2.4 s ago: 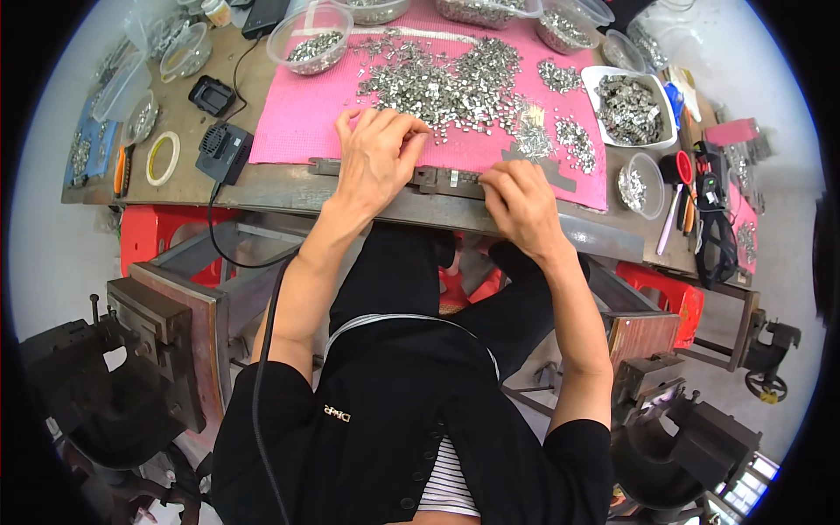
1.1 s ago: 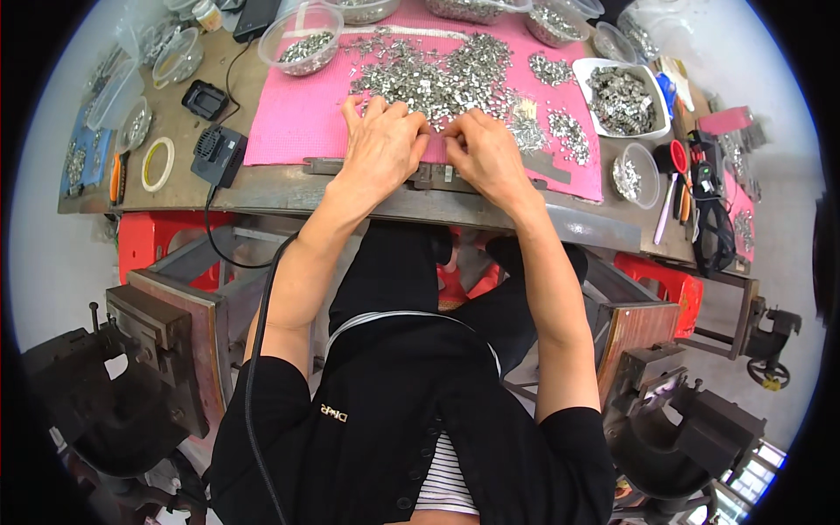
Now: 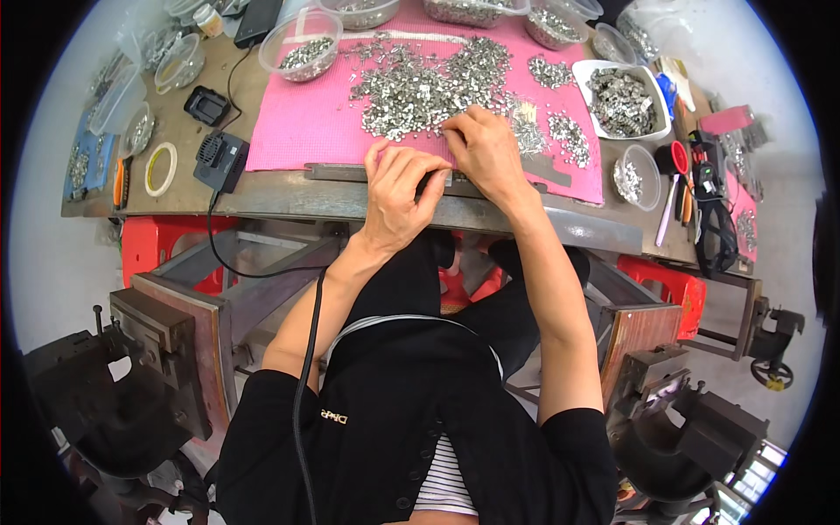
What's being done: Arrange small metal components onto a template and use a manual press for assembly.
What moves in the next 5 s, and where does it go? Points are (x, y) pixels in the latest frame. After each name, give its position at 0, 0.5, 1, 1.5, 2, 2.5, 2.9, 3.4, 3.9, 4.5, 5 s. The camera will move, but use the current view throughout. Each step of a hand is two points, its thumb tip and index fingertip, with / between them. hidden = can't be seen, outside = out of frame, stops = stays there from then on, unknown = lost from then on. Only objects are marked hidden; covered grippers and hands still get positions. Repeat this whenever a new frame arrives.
left hand: (441, 173)/(443, 165) (443, 174)/(444, 166) (464, 178)/(456, 163) (487, 179)/(480, 160) (468, 177)/(470, 169) (467, 177)/(470, 171) (467, 177)/(470, 171) (467, 177)/(468, 171) (470, 178)/(472, 172) (484, 147)/(480, 115) (461, 144)/(461, 114)
right hand: (449, 131)/(451, 127) (482, 147)/(484, 142) (496, 189)/(497, 180) (634, 160)/(637, 153) (627, 173)/(627, 170) (625, 174)/(626, 171) (567, 181)/(570, 172) (563, 180)/(566, 176) (518, 190)/(521, 184) (516, 184)/(519, 175) (507, 157)/(504, 140)

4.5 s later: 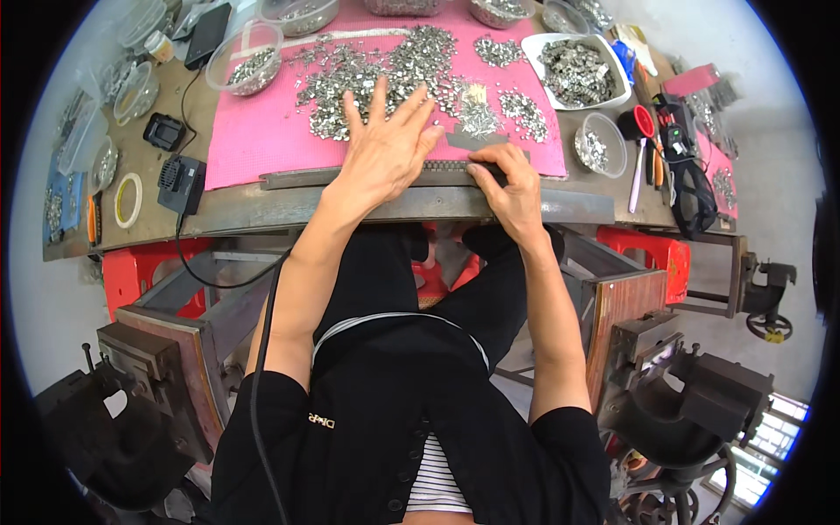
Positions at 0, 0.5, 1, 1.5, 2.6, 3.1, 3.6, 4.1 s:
left hand: (436, 135)/(429, 104) (413, 135)/(411, 105) (383, 148)/(383, 135) (400, 132)/(391, 127) (403, 125)/(404, 120) stops
right hand: (474, 168)/(476, 158) (462, 142)/(457, 125) (458, 149)/(445, 137) (445, 137)/(444, 129) (447, 129)/(444, 121) (440, 141)/(443, 134) stops

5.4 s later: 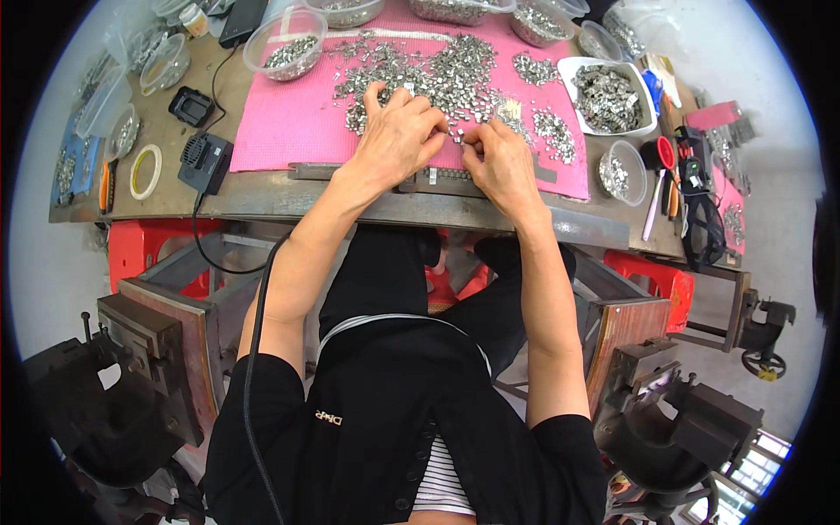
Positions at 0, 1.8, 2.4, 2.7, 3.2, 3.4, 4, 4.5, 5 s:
left hand: (439, 135)/(437, 131) (453, 177)/(455, 165) (446, 128)/(443, 121) (443, 129)/(441, 125) (442, 131)/(440, 128) (442, 132)/(440, 127) (454, 177)/(454, 169) (456, 172)/(455, 163) (450, 132)/(444, 127)
right hand: (468, 148)/(470, 141) (478, 135)/(474, 126) (462, 132)/(466, 127) (471, 153)/(473, 145) (471, 166)/(467, 155) (463, 143)/(462, 133) (482, 175)/(487, 168) (485, 174)/(484, 168) (470, 132)/(473, 127)

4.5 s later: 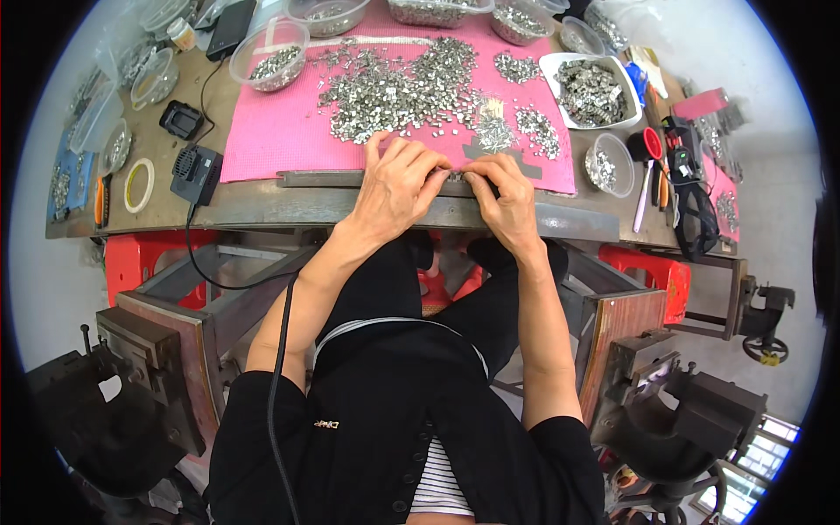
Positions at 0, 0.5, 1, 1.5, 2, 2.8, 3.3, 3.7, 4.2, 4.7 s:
left hand: (441, 173)/(440, 164) (434, 134)/(428, 129) (428, 134)/(424, 132) (446, 168)/(442, 162) (455, 178)/(453, 169) (458, 180)/(463, 170) (401, 171)/(395, 155) (323, 188)/(313, 159) (504, 194)/(491, 178) (481, 170)/(470, 158)
right hand: (471, 173)/(469, 168) (454, 133)/(457, 128) (479, 173)/(482, 169) (463, 144)/(463, 139) (468, 145)/(472, 140) (484, 180)/(489, 165) (485, 177)/(491, 165) (470, 177)/(488, 160) (540, 160)/(547, 146) unknown

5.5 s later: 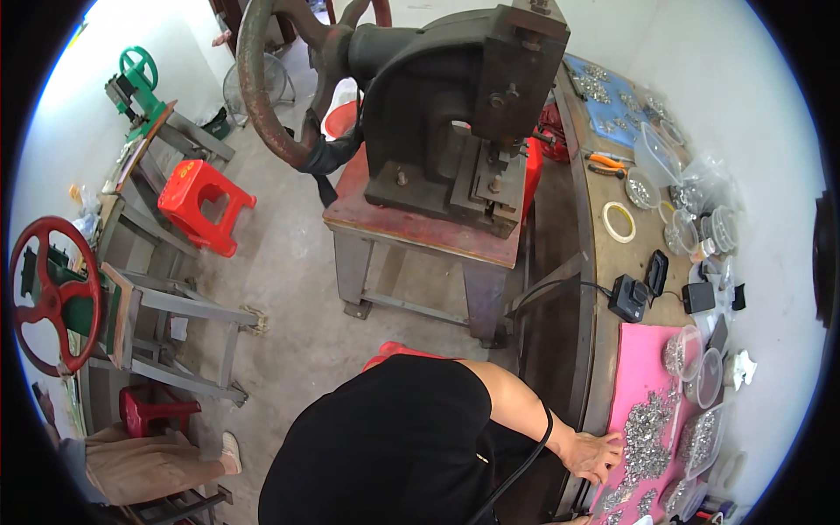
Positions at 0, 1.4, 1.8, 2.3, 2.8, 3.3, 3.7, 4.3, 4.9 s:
left hand: (588, 489)/(590, 485) (575, 467)/(594, 472) (577, 470)/(597, 471) (577, 475)/(597, 476) (577, 475)/(596, 475) (589, 474)/(606, 472) (644, 458)/(653, 453) (640, 459)/(640, 457) (607, 464)/(608, 462)
right hand: (588, 517)/(593, 513) (630, 502)/(629, 505) (633, 503)/(631, 505) (583, 500)/(586, 501) (579, 498)/(585, 499) (571, 500)/(579, 498) (640, 473)/(642, 472) (619, 475)/(619, 476) (598, 479)/(605, 477)

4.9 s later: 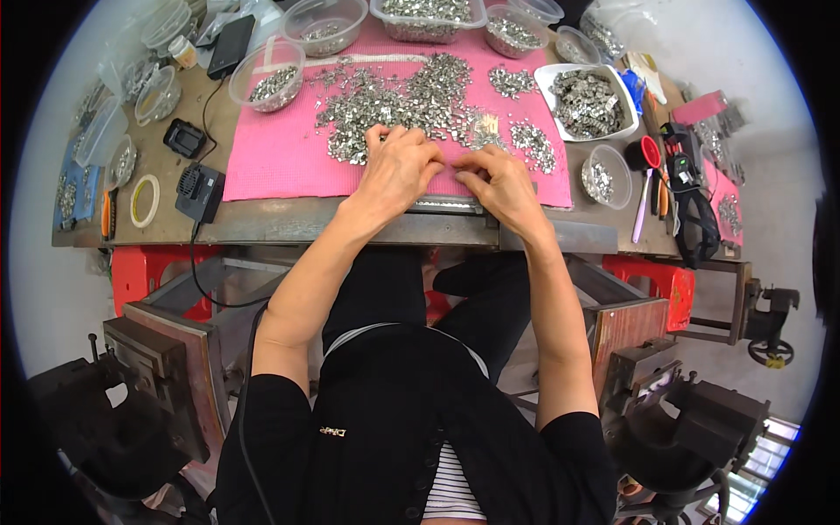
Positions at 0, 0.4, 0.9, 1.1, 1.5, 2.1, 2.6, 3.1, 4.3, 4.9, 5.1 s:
left hand: (437, 164)/(435, 160) (447, 181)/(445, 176) (464, 201)/(464, 195) (462, 202)/(465, 195) (461, 202)/(462, 196) (451, 162)/(449, 155) (458, 196)/(459, 190) (458, 203)/(460, 196) (445, 212)/(452, 179) (445, 212)/(452, 179) (456, 185)/(458, 173)
right hand: (460, 173)/(459, 162) (462, 167)/(467, 161) (491, 173)/(492, 165) (493, 180)/(495, 174) (492, 182)/(493, 176) (468, 167)/(466, 158) (471, 169)/(474, 164) (485, 174)/(491, 168) (464, 200)/(469, 197) (464, 206)/(467, 198) (468, 210)/(469, 198)

